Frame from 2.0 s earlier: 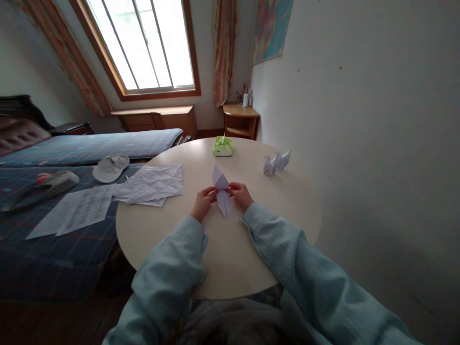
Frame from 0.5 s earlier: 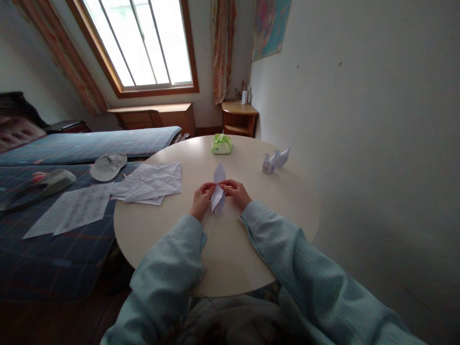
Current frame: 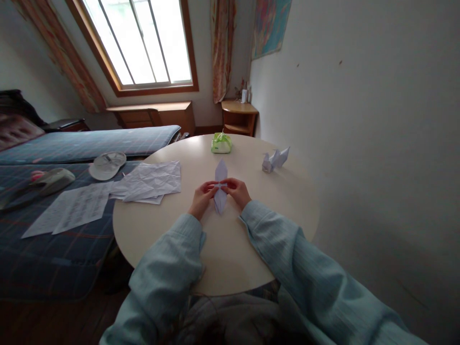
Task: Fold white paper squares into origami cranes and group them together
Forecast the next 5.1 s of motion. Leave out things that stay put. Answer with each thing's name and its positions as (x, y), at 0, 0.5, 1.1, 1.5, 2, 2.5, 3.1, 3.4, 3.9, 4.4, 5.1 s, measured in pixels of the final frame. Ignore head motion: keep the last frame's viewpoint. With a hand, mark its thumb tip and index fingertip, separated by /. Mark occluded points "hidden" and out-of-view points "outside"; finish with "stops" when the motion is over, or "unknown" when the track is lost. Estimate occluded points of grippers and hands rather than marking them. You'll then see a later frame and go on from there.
white origami paper crane: (221, 186) (219, 182) (220, 186) (219, 185) (217, 178) (219, 178) (222, 175) (221, 175) (218, 178) (216, 185) (213, 191)
right hand: (220, 188)/(220, 184) (221, 184)/(220, 176) (223, 182)/(219, 181) (222, 183)/(221, 182) (223, 183)/(220, 182) (224, 179)/(224, 176) (226, 183)/(229, 176) (225, 184)/(227, 179) (221, 185)/(225, 184) (219, 187)/(223, 188) (217, 194)/(221, 194)

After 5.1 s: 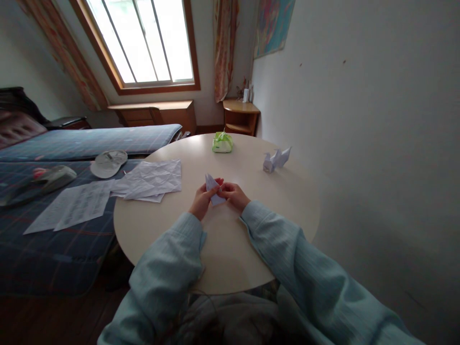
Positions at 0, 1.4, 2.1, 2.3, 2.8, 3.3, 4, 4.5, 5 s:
white origami paper crane: (213, 190) (218, 177) (216, 177) (213, 175) (216, 177) (222, 175) (223, 175) (222, 177) (224, 179)
left hand: (219, 186)/(219, 180) (218, 186)/(216, 181) (216, 184)/(214, 182) (214, 183)/(209, 183) (216, 184)/(211, 186) (219, 186)/(217, 185) stops
right hand: (217, 194)/(222, 193) (228, 178)/(229, 177) (225, 180)/(227, 180) (222, 184)/(224, 184) (218, 189)/(222, 187) (218, 186)/(225, 186) (218, 187)/(227, 184) (224, 185)/(224, 184) (223, 184)/(225, 184)

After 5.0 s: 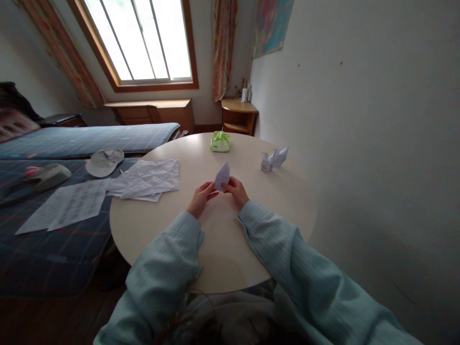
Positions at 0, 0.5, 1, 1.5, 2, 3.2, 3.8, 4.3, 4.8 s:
white origami paper crane: (222, 178) (219, 179) (217, 182) (216, 186) (213, 194) (213, 197) (217, 185) stops
right hand: (221, 184)/(223, 183) (218, 184)/(220, 185) (218, 185)/(219, 188) (217, 186)/(220, 190) (214, 192)/(219, 194) (213, 195)/(217, 195) (218, 185)/(221, 181) (222, 180)/(224, 181) (221, 181)/(222, 184)

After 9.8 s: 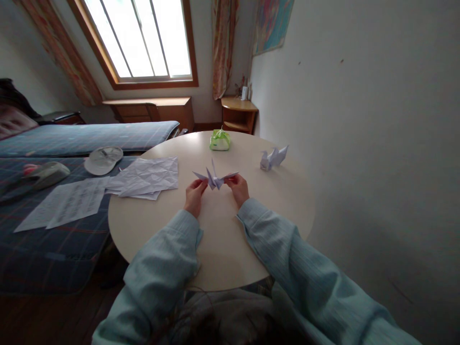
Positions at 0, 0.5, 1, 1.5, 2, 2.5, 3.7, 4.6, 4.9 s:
white origami paper crane: (215, 180) (215, 179) (216, 181) (222, 187) (219, 192) (223, 189) (223, 189) (216, 186) (216, 186)
left hand: (207, 180)/(206, 181) (205, 180)/(204, 180) (209, 180)/(208, 180) (216, 181)/(217, 184) (212, 184)/(216, 181) (214, 185)/(215, 182) (216, 183)/(212, 181) (212, 184)/(208, 183) (210, 185)/(208, 183)
right hand: (224, 180)/(225, 178) (224, 179)/(225, 177) (224, 177)/(226, 177) (219, 181)/(223, 176) (215, 188)/(221, 182) (219, 183)/(228, 180) (219, 183)/(224, 181) (223, 181)/(228, 181) (223, 181)/(228, 181)

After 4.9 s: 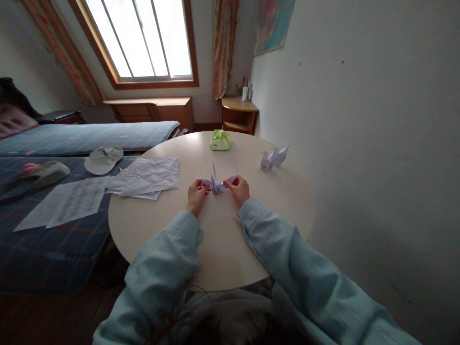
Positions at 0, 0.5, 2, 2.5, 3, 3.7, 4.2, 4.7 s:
white origami paper crane: (216, 186) (217, 185) (290, 165) (294, 167) (292, 167) stops
left hand: (210, 185)/(208, 183) (211, 183)/(208, 180) (203, 181)/(205, 180) (203, 183)/(205, 180) (204, 183)/(206, 180) (196, 184)/(197, 176) (183, 185)/(180, 180) (185, 189)/(183, 177)
right hand: (223, 181)/(228, 182) (224, 179)/(228, 180) (297, 163)/(295, 165) (305, 166)/(304, 166) unknown

